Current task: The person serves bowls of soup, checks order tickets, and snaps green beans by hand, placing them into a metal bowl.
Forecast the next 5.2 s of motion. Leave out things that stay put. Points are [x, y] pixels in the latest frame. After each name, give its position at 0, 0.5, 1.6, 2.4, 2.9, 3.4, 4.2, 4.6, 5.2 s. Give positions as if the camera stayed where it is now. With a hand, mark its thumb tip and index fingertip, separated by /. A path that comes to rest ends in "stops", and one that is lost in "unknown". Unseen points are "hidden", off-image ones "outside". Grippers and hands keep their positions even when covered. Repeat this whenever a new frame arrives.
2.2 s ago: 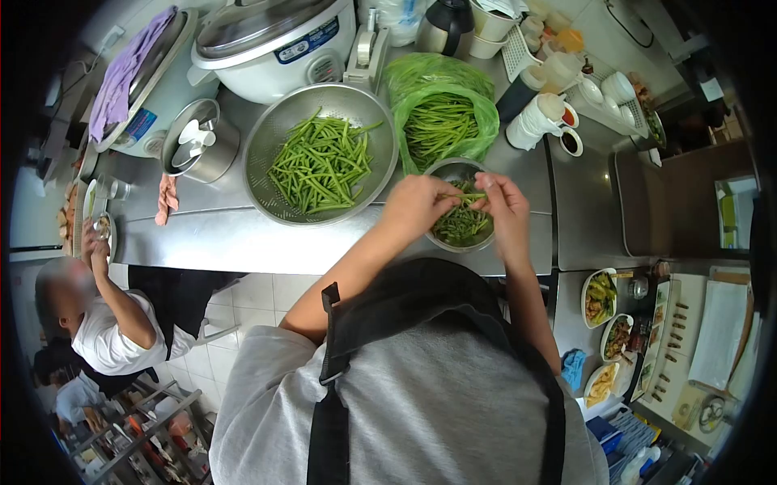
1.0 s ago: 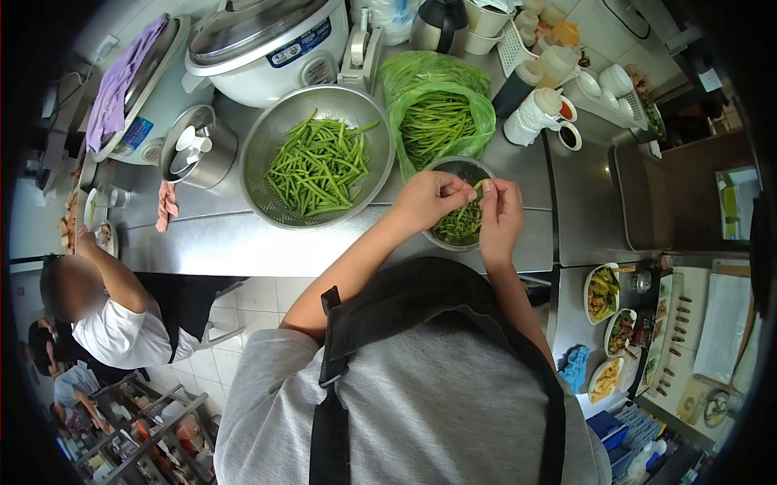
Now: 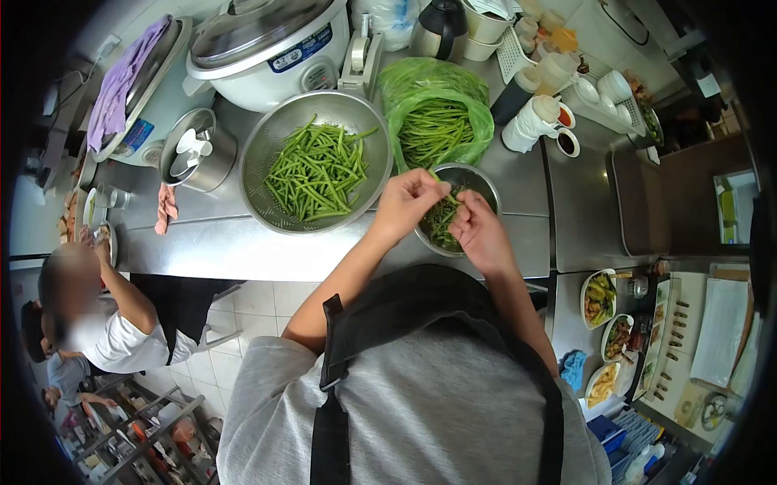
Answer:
green bean: hidden hidden [458, 160] [454, 169] [441, 152] hidden hidden hidden hidden
green bean: hidden hidden hidden hidden hidden hidden hidden [453, 159] [461, 201]
left hand: [440, 186]/[437, 191] [382, 139]/[381, 122] [455, 155]/[460, 146] [454, 157]/[461, 160] [441, 157]/[440, 151] [431, 140]/[436, 125] [447, 145]/[458, 134] [429, 155]/[446, 144] [447, 208]/[453, 197]
right hand: [473, 195]/[460, 196] [466, 208]/[467, 198] [467, 166]/[469, 173] [470, 182]/[450, 190] [480, 174]/[464, 173] [464, 158]/[462, 154] [481, 134]/[488, 111] [468, 173]/[470, 173] [504, 179]/[491, 195]

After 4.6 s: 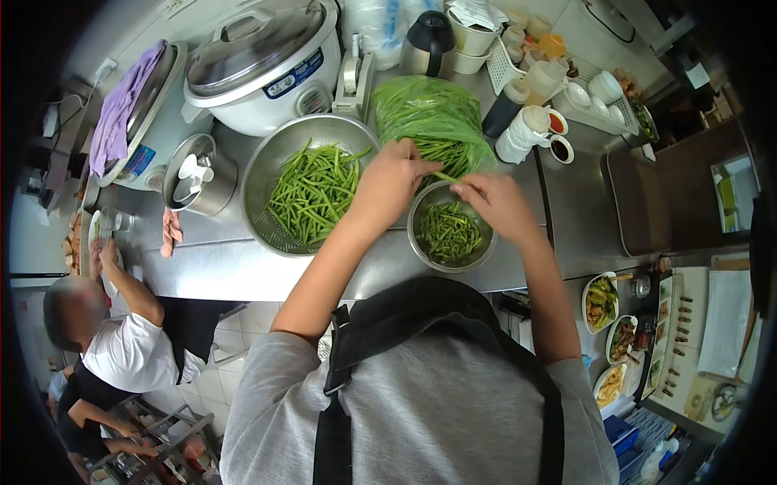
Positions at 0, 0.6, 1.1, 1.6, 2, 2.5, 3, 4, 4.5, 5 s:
green bean: [446, 178] [455, 219] [440, 199] [428, 210] [406, 180] hidden hidden hidden hidden hidden
left hand: [421, 176]/[438, 165] [442, 226]/[447, 215] [442, 202]/[443, 191] [435, 213]/[424, 213] [395, 191]/[392, 185] [409, 145]/[418, 135] [304, 191]/[308, 180] [400, 208]/[392, 180] [430, 236]/[433, 223] [435, 243]/[436, 232]
right hand: [460, 191]/[463, 190] [496, 195]/[484, 210] [448, 233]/[437, 247] [461, 210]/[446, 223] [464, 212]/[452, 223] [464, 160]/[453, 146] [456, 140]/[461, 123] [501, 154]/[494, 139] [461, 238]/[460, 234] [466, 208]/[458, 215]

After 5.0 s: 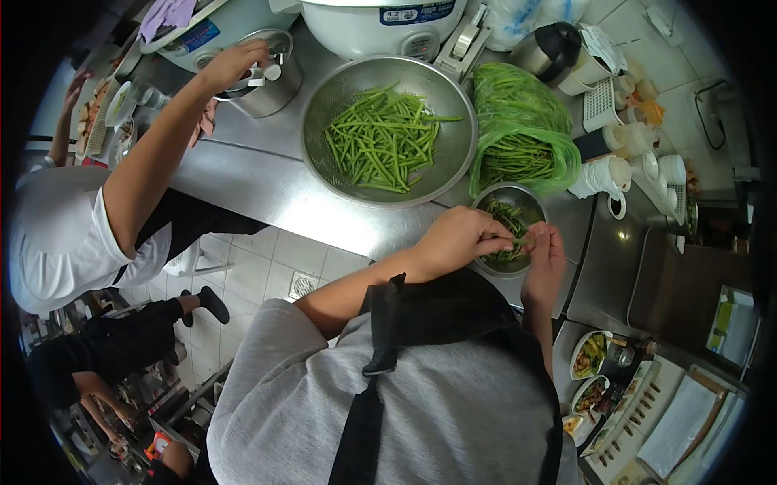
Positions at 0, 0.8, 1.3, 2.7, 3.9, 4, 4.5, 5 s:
green bean: [515, 241] [497, 191] [448, 128] hidden hidden hidden hidden hidden
green bean: hidden hidden hidden hidden [546, 191] [550, 191] [528, 233] [515, 222]
left hand: [505, 245]/[508, 234] [503, 187]/[505, 169] [449, 149]/[451, 133] [506, 165]/[510, 158] [529, 185]/[552, 158] [535, 185]/[558, 161] [510, 228]/[528, 214] [516, 226]/[523, 215]
right hand: [543, 225]/[531, 227] [490, 239]/[491, 240] [522, 241]/[516, 225] unknown

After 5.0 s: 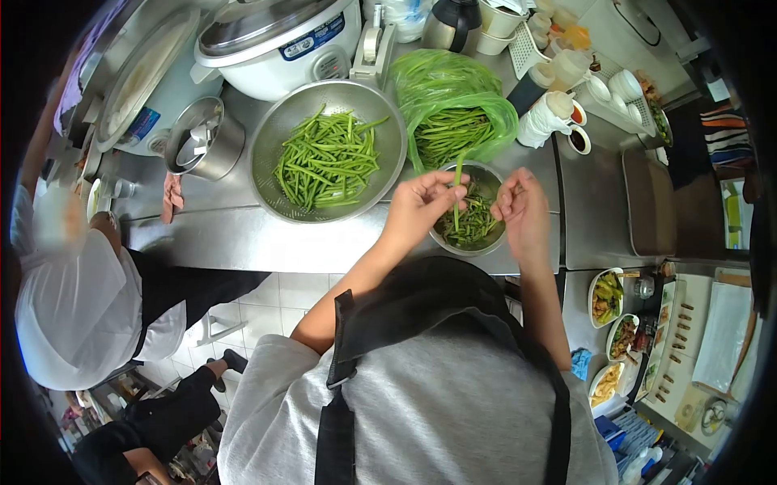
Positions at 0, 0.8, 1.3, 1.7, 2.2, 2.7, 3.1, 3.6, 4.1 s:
green bean: [458, 192] [440, 179] hidden hidden hidden hidden hidden hidden hidden
green bean: hidden hidden hidden hidden [457, 146] [450, 165] [475, 171] [476, 168] [446, 145]
left hand: [458, 194]/[464, 183] [452, 182]/[447, 178] [429, 125]/[432, 116] [429, 135]/[434, 129] [435, 144]/[439, 134] [437, 172]/[442, 158] [466, 193]/[467, 180] [466, 183]/[465, 173] [445, 158]/[449, 148]
right hand: [523, 172]/[499, 177] [465, 186]/[455, 199] [483, 185]/[487, 177] [496, 185]/[493, 172] [479, 164]/[477, 154] [483, 176]/[477, 184] [483, 178]/[475, 188] [482, 196]/[479, 201] [476, 207]/[483, 203]

